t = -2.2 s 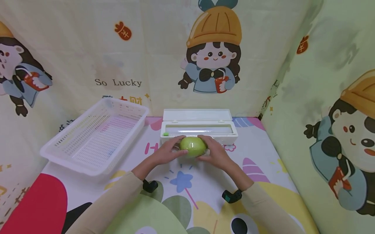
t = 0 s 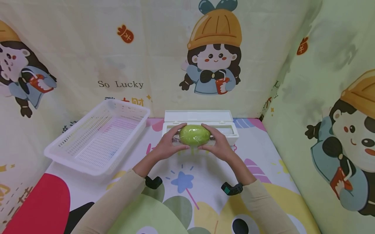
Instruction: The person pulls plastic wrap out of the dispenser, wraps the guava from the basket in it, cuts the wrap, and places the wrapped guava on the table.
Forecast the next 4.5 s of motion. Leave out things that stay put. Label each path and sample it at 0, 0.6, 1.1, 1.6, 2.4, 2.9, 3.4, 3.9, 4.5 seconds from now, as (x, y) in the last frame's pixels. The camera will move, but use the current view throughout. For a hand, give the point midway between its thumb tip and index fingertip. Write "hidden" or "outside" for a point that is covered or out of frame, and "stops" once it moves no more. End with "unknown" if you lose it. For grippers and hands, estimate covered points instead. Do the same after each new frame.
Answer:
green guava in plastic wrap: (195, 135) (196, 130) (197, 126) (198, 124) (199, 121) stops
left hand: (188, 136) (189, 131) (189, 128) (190, 125) stops
right hand: (199, 137) (202, 131) (204, 128) (205, 126) (207, 123) (208, 123) (209, 124) stops

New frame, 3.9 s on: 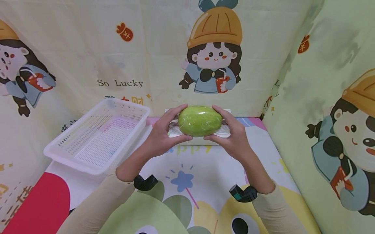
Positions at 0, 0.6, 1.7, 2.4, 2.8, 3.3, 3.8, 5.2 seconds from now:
green guava in plastic wrap: (200, 121) (201, 121) (200, 127) (202, 131) (203, 131) (202, 130) (201, 132) (199, 136)
left hand: (189, 123) (189, 123) (189, 127) (191, 130) (192, 131) (195, 134) stops
right hand: (210, 124) (211, 124) (209, 127) (207, 132) (208, 132) (208, 128) (208, 128) (204, 137)

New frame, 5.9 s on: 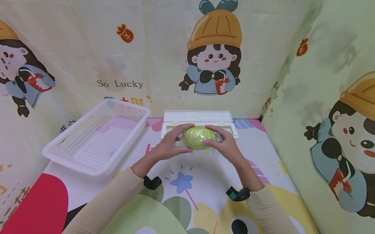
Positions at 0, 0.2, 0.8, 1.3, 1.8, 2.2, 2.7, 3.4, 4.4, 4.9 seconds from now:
green guava in plastic wrap: (199, 138) (198, 137) (198, 136) (199, 136) (199, 135) (201, 134) (201, 130) (203, 127) (204, 124) (204, 124)
left hand: (193, 139) (192, 138) (190, 137) (190, 137) (191, 137) (192, 135) (192, 131) (193, 128) (193, 125) (193, 124)
right hand: (205, 134) (205, 136) (204, 137) (205, 137) (206, 136) (208, 134) (209, 131) (211, 128) (213, 124) (214, 124)

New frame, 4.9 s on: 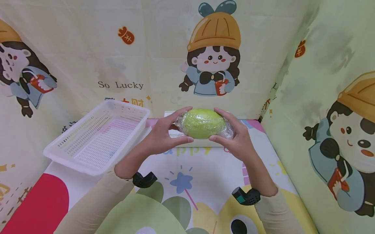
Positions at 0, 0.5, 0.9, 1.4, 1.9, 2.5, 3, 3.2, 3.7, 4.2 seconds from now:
green guava in plastic wrap: (203, 124) (204, 124) (203, 125) (203, 130) (202, 132) (200, 135) stops
left hand: (192, 124) (192, 124) (192, 126) (192, 128) (190, 125) (195, 136) (192, 132) (192, 133) (193, 137) (192, 137)
right hand: (213, 124) (214, 124) (213, 125) (208, 131) (208, 131) (208, 129) (206, 135) (204, 137) (205, 136) (205, 134)

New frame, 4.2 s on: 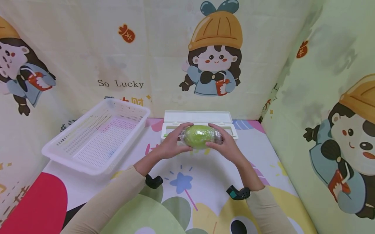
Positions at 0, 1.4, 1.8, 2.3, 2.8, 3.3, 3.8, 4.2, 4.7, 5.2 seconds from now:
green guava in plastic wrap: (200, 137) (199, 131) (200, 130) (201, 128) (201, 126) (202, 124) (202, 125) (203, 125) (204, 127) (204, 129)
left hand: (193, 137) (190, 131) (190, 130) (190, 127) (190, 125) (190, 124) (190, 124) (190, 125) (190, 127) (190, 130)
right hand: (206, 134) (209, 133) (210, 132) (211, 129) (212, 127) (213, 126) (214, 126) (215, 127) (217, 128) (218, 131)

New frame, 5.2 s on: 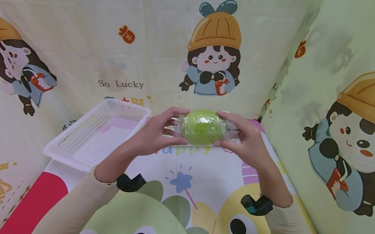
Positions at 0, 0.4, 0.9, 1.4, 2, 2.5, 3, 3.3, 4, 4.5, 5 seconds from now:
green guava in plastic wrap: (203, 127) (203, 129) (201, 137) (200, 142) (198, 146) (197, 147) (198, 145) (198, 148) (196, 152) stops
left hand: (188, 129) (189, 130) (187, 132) (189, 143) (187, 143) (188, 143) (192, 145) (192, 147) (190, 153) stops
right hand: (217, 130) (217, 130) (214, 135) (213, 138) (208, 142) (205, 147) (207, 143) (205, 146) (202, 153) (202, 154) (205, 151)

